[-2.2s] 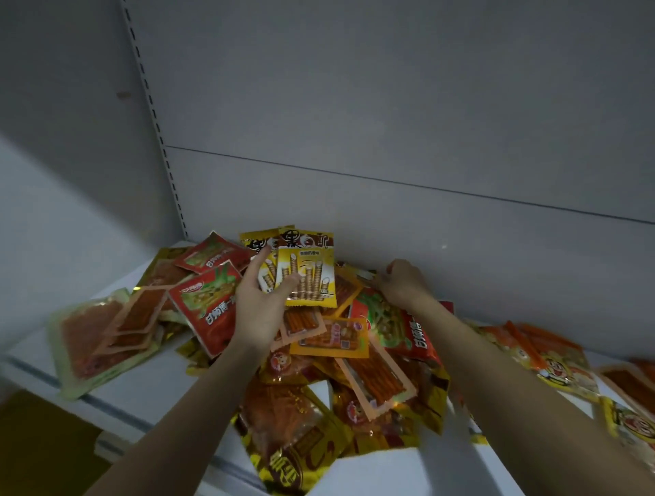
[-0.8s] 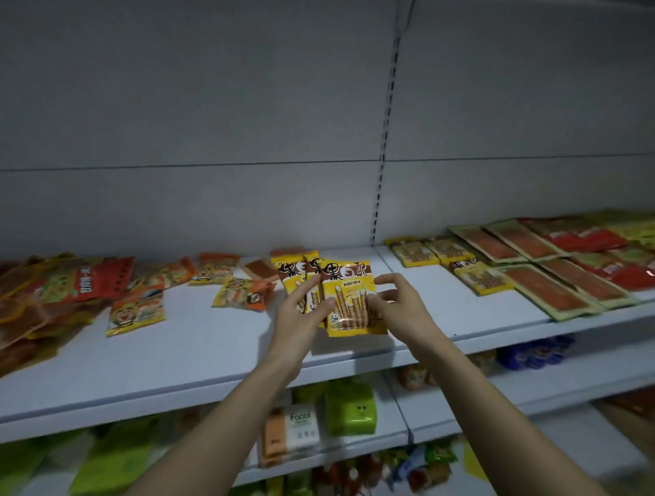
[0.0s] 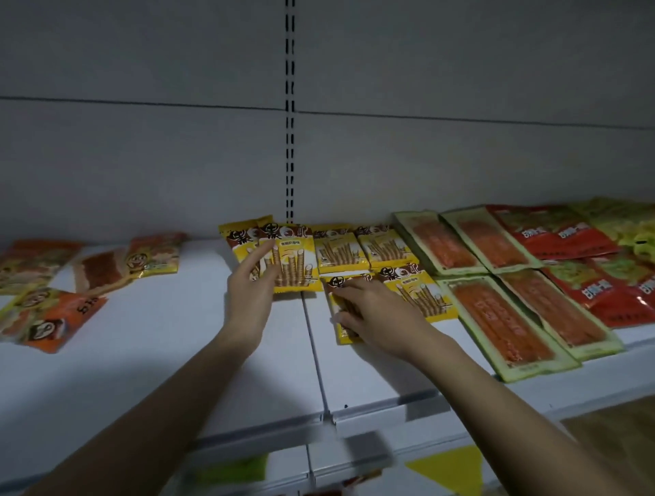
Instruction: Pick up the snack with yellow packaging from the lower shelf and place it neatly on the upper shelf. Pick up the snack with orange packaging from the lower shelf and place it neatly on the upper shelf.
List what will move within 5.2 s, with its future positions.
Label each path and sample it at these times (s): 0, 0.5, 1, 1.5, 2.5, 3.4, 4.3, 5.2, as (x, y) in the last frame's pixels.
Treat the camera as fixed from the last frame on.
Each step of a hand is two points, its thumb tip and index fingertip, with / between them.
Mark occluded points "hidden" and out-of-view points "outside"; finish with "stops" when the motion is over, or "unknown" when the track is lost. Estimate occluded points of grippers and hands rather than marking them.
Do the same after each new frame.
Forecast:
yellow biscuit-stick packet: (348, 305) (367, 296) (367, 296) (367, 296) (367, 296) hidden hidden hidden
yellow biscuit-stick packet: (290, 259) (373, 231) (411, 218) (397, 235) (392, 239) hidden hidden hidden
yellow biscuit-stick packet: (247, 243) (338, 223) (373, 217) (356, 234) (344, 242) hidden hidden hidden
orange spicy-strip packet: (100, 271) (100, 271) (100, 271) (100, 271) (100, 271) (77, 280) outside outside
left hand: (274, 262)/(277, 237) (344, 247)/(327, 213) (340, 231)/(329, 202) (330, 241)/(306, 226) (65, 312)/(58, 307) outside outside outside
right hand: (332, 311)/(331, 282) (379, 228)/(383, 213) (415, 223)/(406, 211) (413, 233)/(401, 233) (147, 280)/(156, 290) (74, 297)/(88, 288) outside outside

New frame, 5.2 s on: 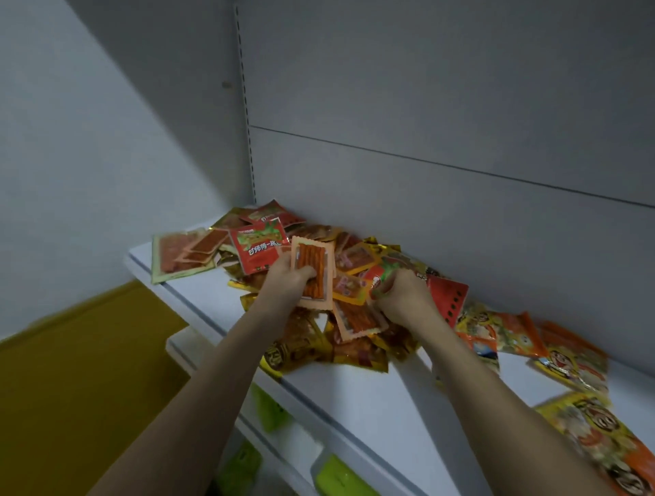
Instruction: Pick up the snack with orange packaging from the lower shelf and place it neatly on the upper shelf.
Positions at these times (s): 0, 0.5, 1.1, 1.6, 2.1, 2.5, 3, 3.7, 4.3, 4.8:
orange spicy-strip packet: (312, 272) (322, 266) (298, 257) (254, 214) (261, 221) (270, 232) (250, 238) (262, 226) (343, 247) (477, 388)
orange spicy-strip packet: (358, 316) (397, 292) (326, 265) (274, 232) (281, 236) (290, 246) (269, 246) (277, 234) (355, 256) (508, 432)
orange spicy-strip packet: (318, 261) (318, 261) (318, 261) (318, 261) (323, 264) (321, 239) (287, 251) (295, 241) (365, 267) (553, 472)
orange spicy-strip packet: hidden hidden hidden hidden hidden hidden (342, 251) (361, 245) (397, 286) outside
left hand: (314, 269)/(318, 259) (324, 267)/(329, 249) (313, 249)/(319, 250) (260, 213)/(267, 206) (274, 226)/(274, 214) (284, 234)/(286, 223) (281, 253)/(272, 234) (290, 240)/(279, 220) (364, 267)/(364, 243) (505, 435)/(533, 417)
right hand: (378, 310)/(380, 309) (407, 268)/(410, 268) (347, 258)/(345, 248) (331, 236)/(334, 241) (328, 250)/(335, 252) (334, 230)/(334, 228) (333, 247)/(339, 246) (362, 239)/(351, 241) (373, 274)/(389, 275) outside

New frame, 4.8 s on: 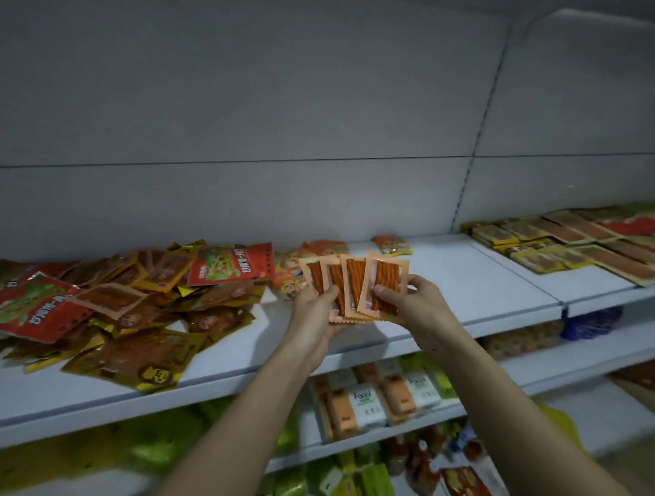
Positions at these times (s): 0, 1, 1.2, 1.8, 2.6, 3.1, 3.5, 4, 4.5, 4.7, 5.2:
orange spicy-strip packet: (314, 278) (591, 249) (632, 232) outside outside outside outside outside outside outside outside
orange spicy-strip packet: (336, 285) (608, 258) (649, 240) outside outside outside outside outside outside outside outside
orange spicy-strip packet: (356, 285) (651, 256) outside outside outside outside outside outside outside outside outside
orange spicy-strip packet: (385, 287) (646, 269) outside outside outside outside outside outside stops
left hand: (335, 287)/(340, 271) (620, 256)/(616, 245) outside outside outside outside outside outside outside outside outside
right hand: (374, 289)/(383, 283) (646, 265)/(644, 265) outside outside outside outside outside outside outside outside outside

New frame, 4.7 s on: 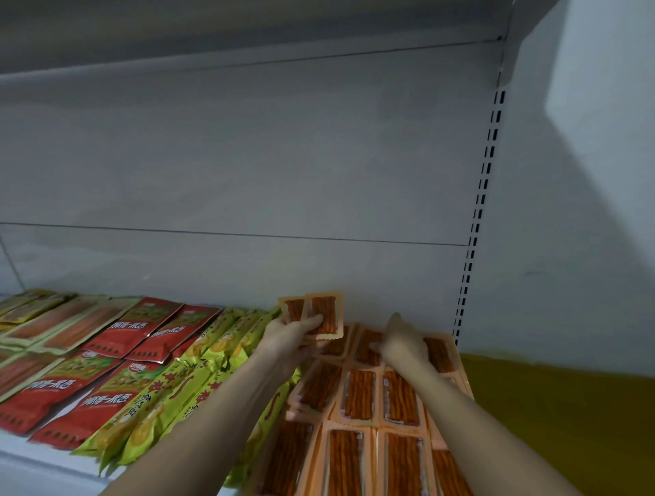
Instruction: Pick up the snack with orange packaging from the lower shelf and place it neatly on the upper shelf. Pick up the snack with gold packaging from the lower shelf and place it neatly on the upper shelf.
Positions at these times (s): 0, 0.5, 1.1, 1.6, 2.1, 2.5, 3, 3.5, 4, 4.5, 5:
orange spicy-strip packet: (294, 311) (334, 313) (345, 324) (380, 326) (445, 350) (409, 354) hidden hidden hidden hidden hidden
orange spicy-strip packet: (324, 315) (369, 315) (408, 346) (408, 352) (408, 352) (408, 352) hidden hidden hidden hidden hidden
left hand: (322, 322)/(320, 319) (348, 315)/(349, 319) (346, 327)/(343, 325) (376, 327)/(362, 322) (391, 363)/(384, 353) (347, 322)/(342, 321) (6, 342)/(12, 346) outside outside outside outside
right hand: (372, 340)/(389, 331) (375, 310)/(388, 299) (414, 342)/(428, 332) (386, 322)/(397, 311) (454, 350)/(461, 343) (381, 311)/(383, 314) (11, 335)/(44, 343) outside outside outside outside

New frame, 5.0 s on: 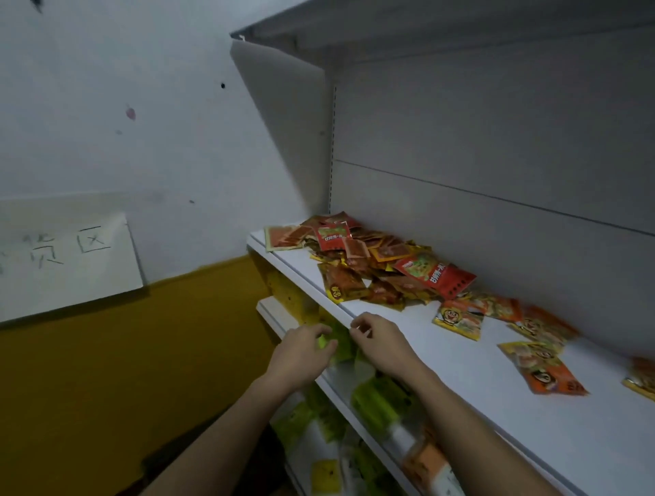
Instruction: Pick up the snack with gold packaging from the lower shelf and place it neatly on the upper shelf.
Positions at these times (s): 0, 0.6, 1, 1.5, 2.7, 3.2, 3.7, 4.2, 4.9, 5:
gold foil snack pouch: (343, 282) (343, 282) (342, 289) (341, 286) (356, 262) (327, 242) (311, 234) (325, 245) (435, 316) (467, 345)
gold foil snack pouch: (385, 295) hidden hidden hidden (378, 269) (344, 245) (327, 239) (337, 252) (447, 341) (486, 379)
gold foil snack pouch: (411, 286) (411, 286) (411, 286) (411, 286) (411, 286) (411, 286) (392, 292) (395, 288) (494, 375) (545, 424)
left hand: (338, 337)/(334, 329) (334, 271)/(338, 264) (339, 265)/(343, 262) (343, 278)/(349, 279) (355, 255)/(354, 247) (342, 254)/(340, 240) (326, 247)/(323, 234) (337, 258)/(337, 245) (448, 347)/(456, 323) (486, 384)/(493, 358)
right hand: (351, 328)/(350, 328) (347, 284)/(363, 281) (366, 279)/(362, 280) (364, 252)/(361, 253) (384, 278)/(390, 274) (368, 272)/(372, 286) (385, 291)/(406, 293) (388, 301)/(393, 299) (480, 392)/(498, 403) (533, 448)/(556, 462)

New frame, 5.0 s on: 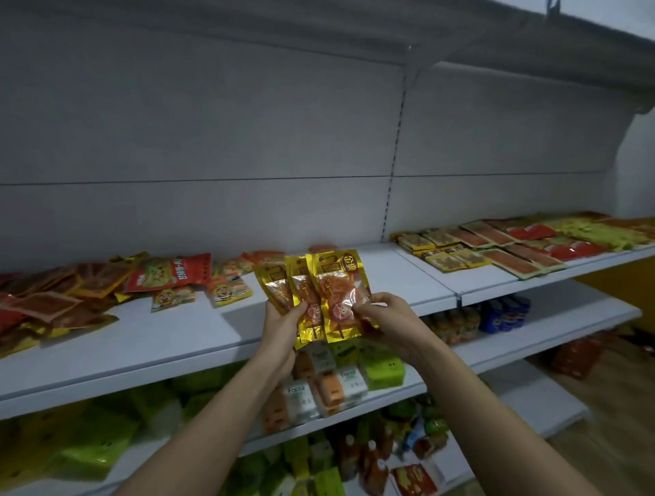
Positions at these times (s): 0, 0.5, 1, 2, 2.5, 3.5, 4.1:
gold foil snack pouch: (276, 291) (409, 278) (435, 248) (324, 232) (352, 238) (360, 242) (426, 276)
gold foil snack pouch: (306, 299) (409, 288) (437, 261) (319, 250) (355, 256) (364, 249) (364, 255)
gold foil snack pouch: (342, 294) (448, 283) (470, 260) (385, 249) (399, 250) stops
left hand: (306, 302)/(294, 286) (436, 289)/(420, 278) (467, 258)/(450, 251) (342, 240)/(326, 238) (366, 244)/(359, 240) (356, 241)/(353, 237) (400, 274)/(389, 261)
right hand: (351, 306)/(357, 304) (479, 288)/(481, 290) (489, 262)/(493, 264) (383, 256)/(379, 251) (383, 247)/(381, 234) (384, 238)/(377, 235) (427, 264)/(434, 250)

